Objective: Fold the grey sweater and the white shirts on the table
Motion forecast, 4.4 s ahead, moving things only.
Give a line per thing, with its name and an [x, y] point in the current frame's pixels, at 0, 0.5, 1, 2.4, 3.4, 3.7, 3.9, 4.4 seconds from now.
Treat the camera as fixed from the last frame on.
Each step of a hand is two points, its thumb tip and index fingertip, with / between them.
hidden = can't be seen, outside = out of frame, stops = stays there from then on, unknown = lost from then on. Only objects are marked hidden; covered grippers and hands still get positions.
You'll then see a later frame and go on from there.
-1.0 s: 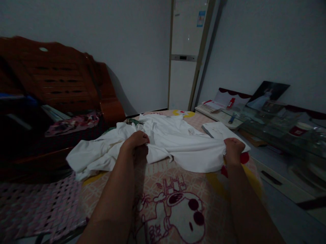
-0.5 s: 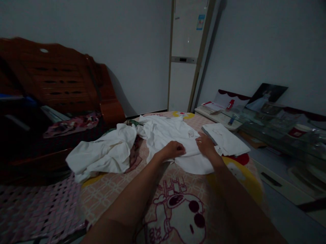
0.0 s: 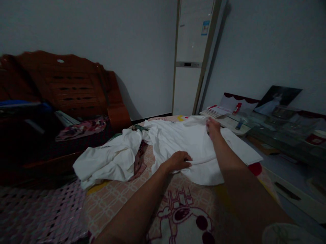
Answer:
white T-shirt: [183, 146] [186, 147] [182, 146] [185, 154] [189, 152] stops
left hand: [190, 165]/[193, 163] [186, 157]/[187, 157] [168, 167]/[168, 165] [154, 151]/[155, 149] [154, 137]/[154, 139] [152, 134]/[149, 131] [156, 136]/[153, 136] [150, 140]/[150, 141]
right hand: [205, 121]/[204, 118] [210, 148]/[208, 147] [216, 157]/[218, 151] [193, 163]/[190, 163] [175, 180]/[174, 183] [175, 181]/[173, 182] [175, 185]/[168, 182] [171, 184]/[172, 191]

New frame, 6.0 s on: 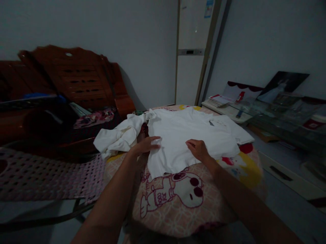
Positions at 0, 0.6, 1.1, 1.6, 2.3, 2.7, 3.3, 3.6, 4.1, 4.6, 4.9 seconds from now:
white T-shirt: [184, 137] [188, 137] [187, 137] [184, 136] [179, 144] [178, 145] [181, 142] [182, 142] [180, 143] stops
left hand: [159, 146]/[160, 138] [161, 160]/[164, 153] [156, 148]/[157, 145] [156, 147]/[156, 144] [145, 166]/[148, 160] [146, 156]/[146, 153] [192, 155]/[193, 146] [193, 157]/[196, 148] stops
right hand: [187, 143]/[186, 147] [177, 169]/[174, 159] [179, 163]/[178, 159] [214, 149]/[209, 146] [211, 161]/[205, 164] [214, 149]/[212, 152] [226, 143]/[228, 146] [234, 148]/[233, 145] [215, 126]/[214, 127] [208, 122]/[208, 122] [209, 116]/[209, 116]

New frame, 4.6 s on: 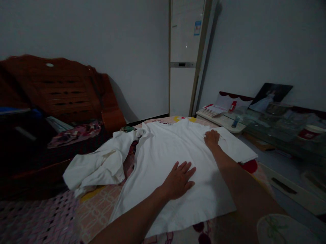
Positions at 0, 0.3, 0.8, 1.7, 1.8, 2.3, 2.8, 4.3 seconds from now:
left hand: [194, 184]/[196, 169] [194, 184]/[196, 170] [194, 184]/[197, 170] [192, 179]/[191, 163] [184, 171]/[184, 159] [153, 158]/[149, 153] [154, 158]/[150, 152] [125, 188]/[120, 192]
right hand: [206, 136]/[206, 135] [207, 130]/[206, 129] [195, 135]/[195, 130] [190, 150]/[191, 143] [193, 153]/[193, 146] [198, 153]/[200, 146] [201, 152]/[203, 147] [203, 153]/[202, 148]

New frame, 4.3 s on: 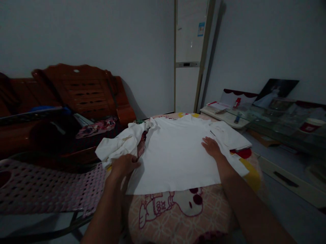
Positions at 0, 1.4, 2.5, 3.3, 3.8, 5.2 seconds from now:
white T-shirt: [179, 150] [188, 149] [191, 148] stops
left hand: [138, 164]/[135, 167] [156, 129]/[156, 130] [170, 129]/[173, 129] [177, 136]/[176, 130] [178, 147]/[178, 140] [198, 181]/[202, 168]
right hand: [203, 143]/[202, 140] [172, 168]/[175, 169] [187, 172]/[175, 161] [186, 178]/[175, 159] [188, 180]/[175, 159] [216, 137]/[215, 136]

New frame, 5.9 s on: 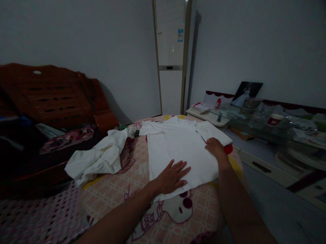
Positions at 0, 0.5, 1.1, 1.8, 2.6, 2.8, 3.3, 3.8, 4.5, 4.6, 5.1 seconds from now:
white T-shirt: [179, 149] [176, 150] [172, 149] [172, 154] [171, 153] [172, 152] [170, 149] stops
left hand: [186, 184]/[191, 169] [188, 144]/[189, 139] [192, 130]/[191, 128] [173, 133]/[174, 126] [166, 133]/[169, 130] [174, 154]/[177, 147] [184, 178]/[195, 174] [191, 173]/[195, 172] [192, 171]/[192, 170] [191, 174]/[193, 171] [192, 181]/[196, 179]

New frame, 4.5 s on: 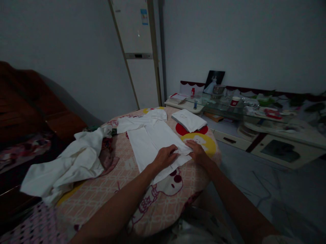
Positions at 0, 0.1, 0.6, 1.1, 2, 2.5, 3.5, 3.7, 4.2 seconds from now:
left hand: [177, 154]/[178, 153] [177, 157]/[179, 154] [179, 162]/[182, 160] [175, 158]/[178, 158] [157, 182]/[156, 177] [150, 180]/[156, 173] [160, 181]/[168, 173] [158, 180]/[166, 172] [139, 145]/[150, 142]
right hand: [189, 152]/[184, 144] [191, 152]/[186, 145] [191, 152]/[185, 149] [184, 153]/[180, 156] [174, 163]/[170, 164] [170, 166]/[165, 167] [187, 163]/[178, 161] [188, 161]/[180, 160] [172, 132]/[168, 134]

